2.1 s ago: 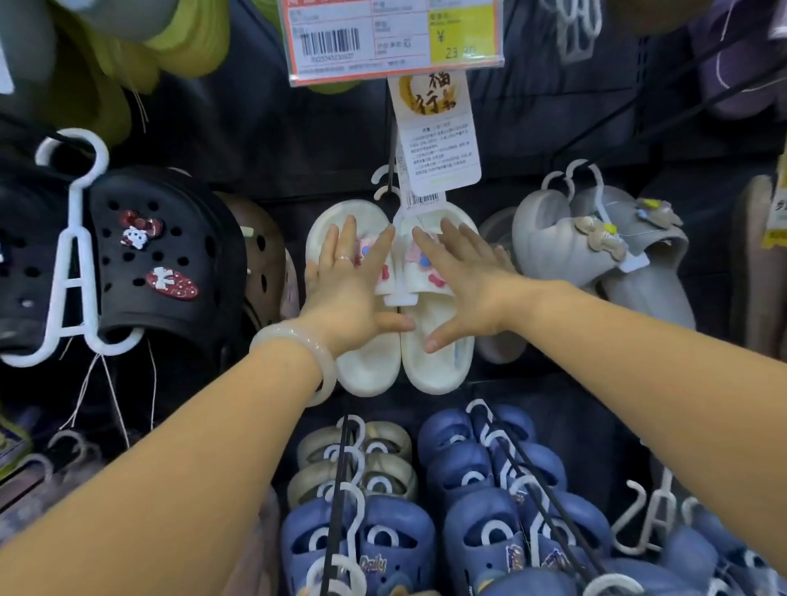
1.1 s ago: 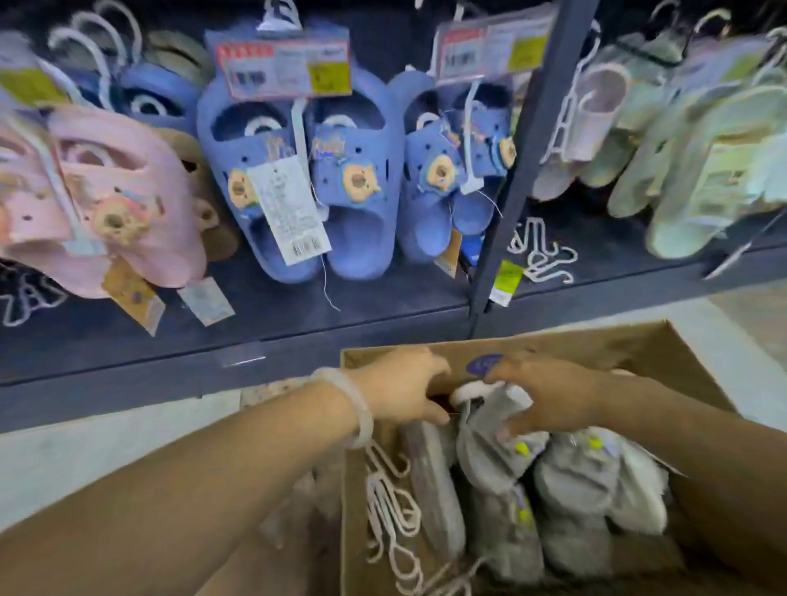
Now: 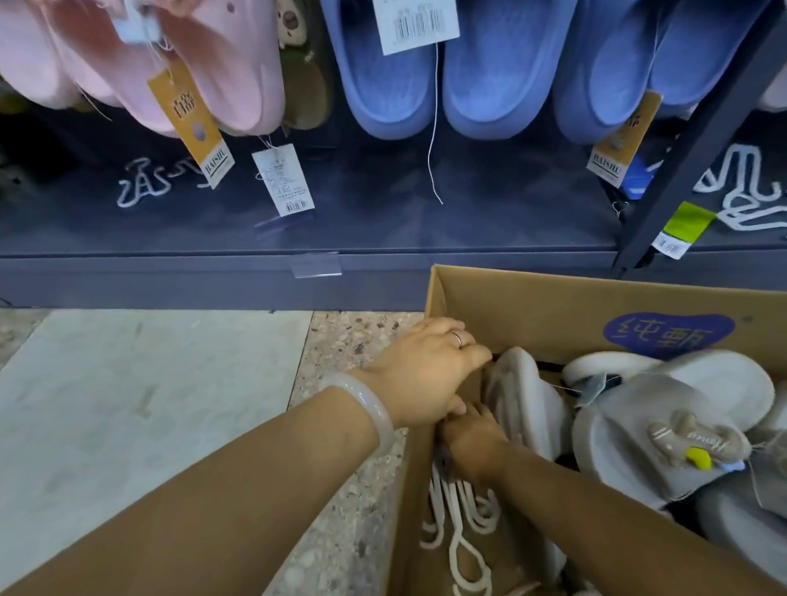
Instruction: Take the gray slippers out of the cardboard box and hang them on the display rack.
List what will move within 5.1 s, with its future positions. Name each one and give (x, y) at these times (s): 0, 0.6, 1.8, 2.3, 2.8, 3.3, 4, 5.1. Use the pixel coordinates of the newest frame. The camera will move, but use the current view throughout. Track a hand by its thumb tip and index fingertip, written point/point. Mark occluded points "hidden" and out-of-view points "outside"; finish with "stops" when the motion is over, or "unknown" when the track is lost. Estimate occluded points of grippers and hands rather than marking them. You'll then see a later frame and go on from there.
pair of gray slippers with dog charms: (701, 449) (701, 449) outside outside outside (767, 526) (767, 539) (728, 521)
white plastic slipper hanger: (465, 504) (631, 422) outside outside outside outside outside outside
left hand: (471, 395)/(495, 336) (556, 340)/(554, 307) (759, 492)/(765, 403) (756, 476)/outside (704, 450)/(716, 454) (662, 498)/(716, 416) (703, 325)/(717, 348) (748, 399)/(734, 432)
right hand: (443, 461)/(441, 431) (619, 367)/(632, 370) outside outside outside outside outside outside/(782, 419)

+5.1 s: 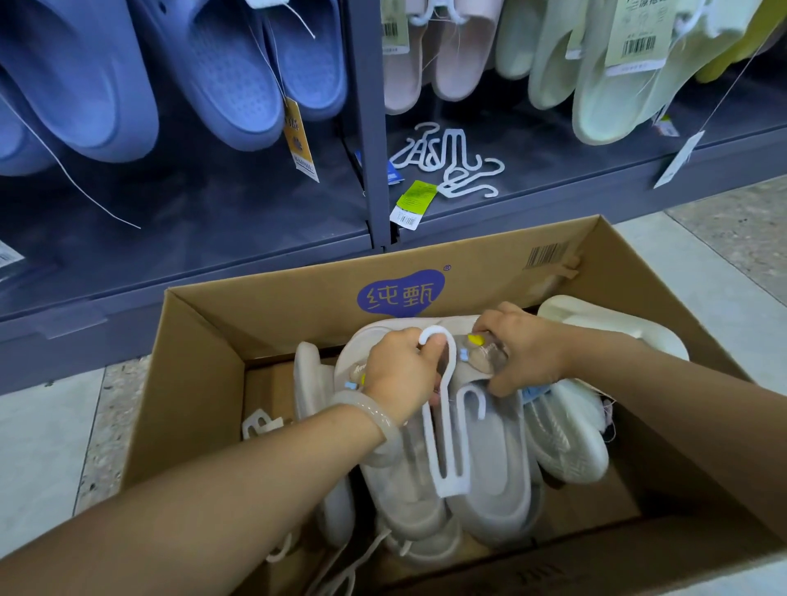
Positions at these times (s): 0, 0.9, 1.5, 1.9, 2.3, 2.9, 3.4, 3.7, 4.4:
pair of gray slippers with dog charms: (449, 430) (445, 435) (444, 408) (421, 360) (394, 342) (318, 276) (294, 293) (278, 312) (142, 46)
white plastic slipper hanger: (446, 412) (438, 414) (438, 358) (416, 316) (391, 295) (301, 184) (303, 266) (278, 278) outside
left hand: (435, 331)/(436, 359) (374, 420)/(374, 350) (402, 416)/(397, 340) (418, 268)/(395, 232) (374, 207)/(374, 220) (280, 107)/(279, 110) (310, 179)/(314, 192) (293, 179)/(286, 169) outside
right hand: (485, 389)/(470, 337) (421, 350)/(436, 366) (432, 291)/(439, 306) (415, 241)/(425, 258) (379, 205)/(383, 224) (232, 4)/(252, 53) outside (268, 186)/(292, 171) outside

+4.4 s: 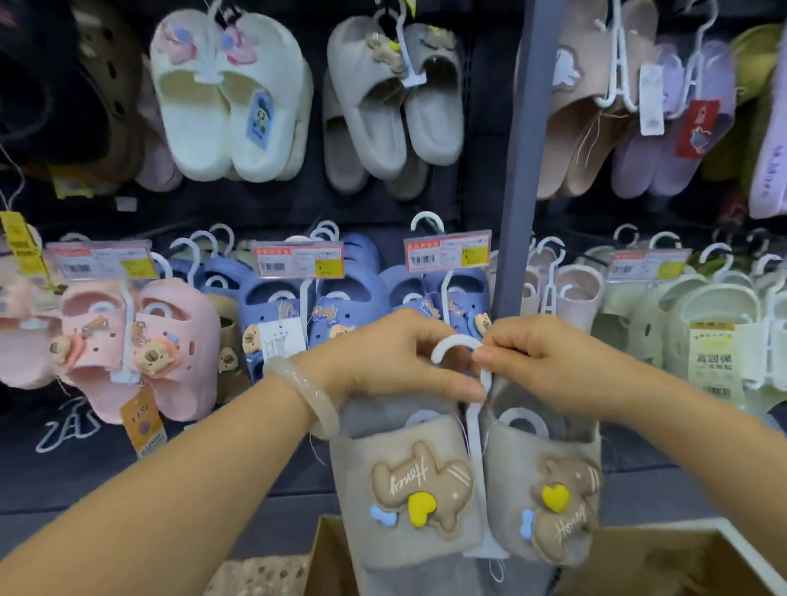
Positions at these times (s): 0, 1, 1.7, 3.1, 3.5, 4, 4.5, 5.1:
pair of gray slippers with dog charms: (465, 485) (428, 163) (372, 66) (396, 63) (394, 61) (395, 66) (399, 76) (397, 80)
white plastic slipper hanger: (475, 449) (457, 123) (402, 24) (400, 21) (399, 23) (395, 24) stops
left hand: (479, 394)/(479, 379) (425, 23)/(403, 31) outside (366, 121)/(390, 39) (355, 128)/(384, 67) (408, 138)/(338, 88) (379, 137)/(353, 154) (398, 173)/(343, 116)
right hand: (465, 350)/(503, 376) (447, 11)/(466, 58) outside (451, 47)/outside (422, 127)/(404, 24) (439, 103)/(496, 33) (430, 138)/(449, 137) (426, 155)/(481, 97)

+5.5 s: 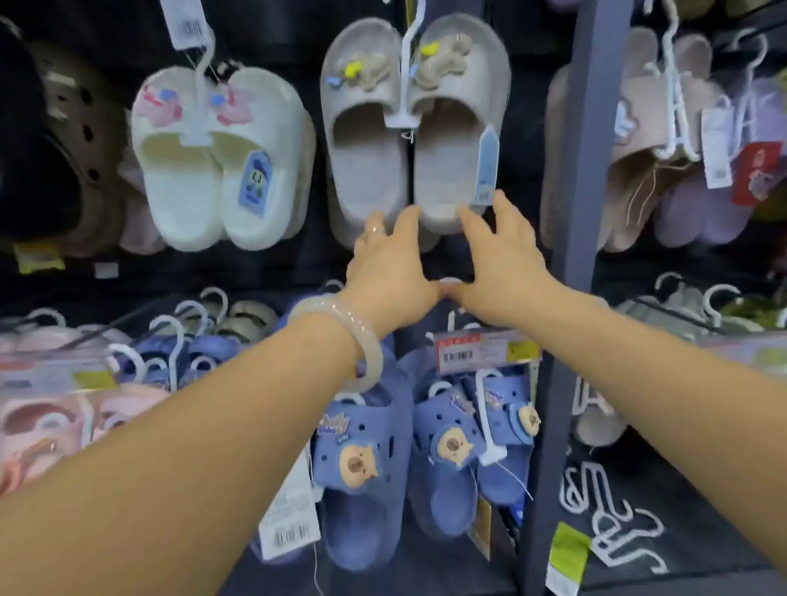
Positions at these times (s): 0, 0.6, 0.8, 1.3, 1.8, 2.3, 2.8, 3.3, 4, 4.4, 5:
left hand: (455, 280)/(416, 201) outside/(497, 590) outside outside outside outside outside outside outside outside outside
right hand: (444, 281)/(458, 200) outside/(489, 566) outside outside outside outside outside outside outside outside outside

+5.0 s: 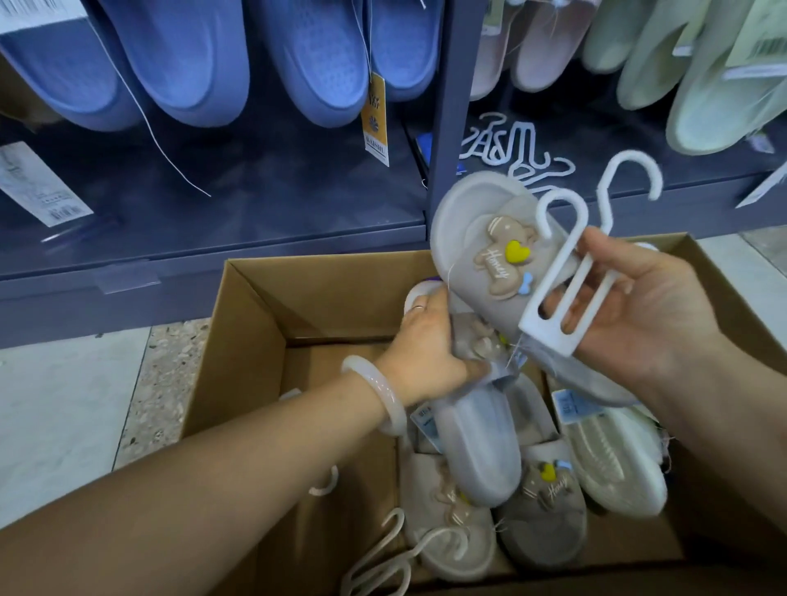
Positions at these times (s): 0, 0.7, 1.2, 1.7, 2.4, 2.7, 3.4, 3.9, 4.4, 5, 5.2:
pair of gray slippers with dog charms: (492, 338) (490, 335) (403, 372) (430, 382) (430, 352) (392, 406) (380, 382) (374, 358) (356, 419) (364, 420) (364, 420)
white plastic slipper hanger: (584, 264) (568, 248) (461, 364) (499, 353) (517, 329) (462, 377) (470, 331) (378, 367) (315, 498) (421, 353) (416, 364)
left hand: (500, 363)/(469, 297) (406, 315)/(407, 340) (374, 306)/(382, 312) (375, 298)/(385, 311) (394, 240)/(425, 296) (438, 304)/(410, 322) (320, 293)/(353, 278) (317, 284)/(336, 292) (360, 368)/(349, 356) (356, 363)/(358, 353) (374, 347)/(363, 343)
right hand: (578, 227)/(579, 236) (546, 224)/(534, 224) (445, 339)/(427, 352) (505, 353)/(455, 371) (537, 349)/(491, 341) (456, 408)/(456, 397) (468, 322)/(442, 338) (367, 371)/(378, 383) (313, 502)/(327, 499) (412, 357)/(409, 364) (408, 366)/(402, 375)

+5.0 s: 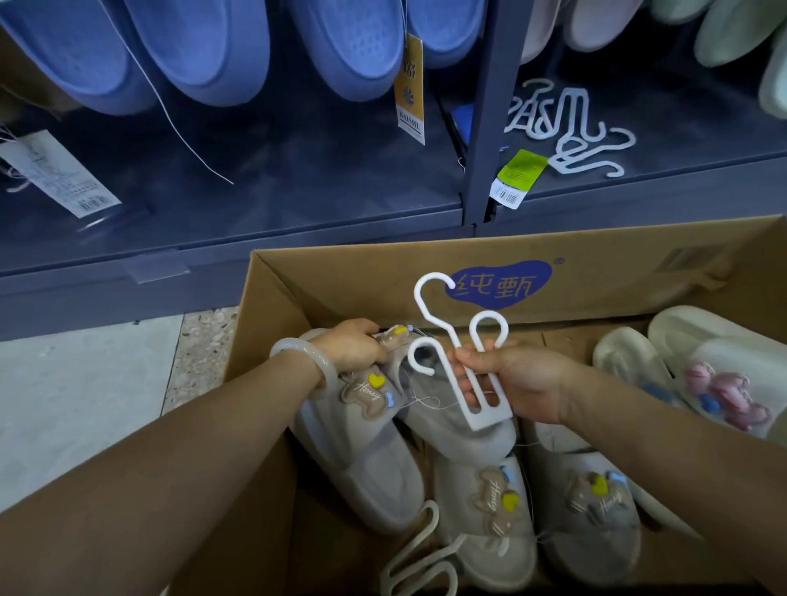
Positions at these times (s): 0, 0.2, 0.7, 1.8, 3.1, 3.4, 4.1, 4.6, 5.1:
pair of gray slippers with dog charms: (396, 418) (396, 418) (410, 416) (433, 412) (448, 398) (439, 385) (428, 355) (425, 351) (423, 315)
white plastic slipper hanger: (461, 354) (454, 365) (463, 372) (467, 402) (464, 381) (462, 371) (458, 351) (451, 344) (440, 315)
left hand: (388, 358)/(390, 348) (407, 342)/(395, 336) (429, 319)/(410, 343) (426, 312)/(426, 336) (407, 227)/(450, 341) (407, 217)/(428, 316) (400, 199)/(460, 293) (428, 260)/(443, 292) (442, 217)/(432, 257)
right hand: (449, 357)/(447, 364) (445, 365)/(438, 376) (466, 376)/(457, 374) (497, 427)/(480, 408) (485, 400)/(476, 399) (474, 372)/(483, 375) (467, 351)/(491, 351) (475, 283)/(458, 293) (498, 269)/(482, 271)

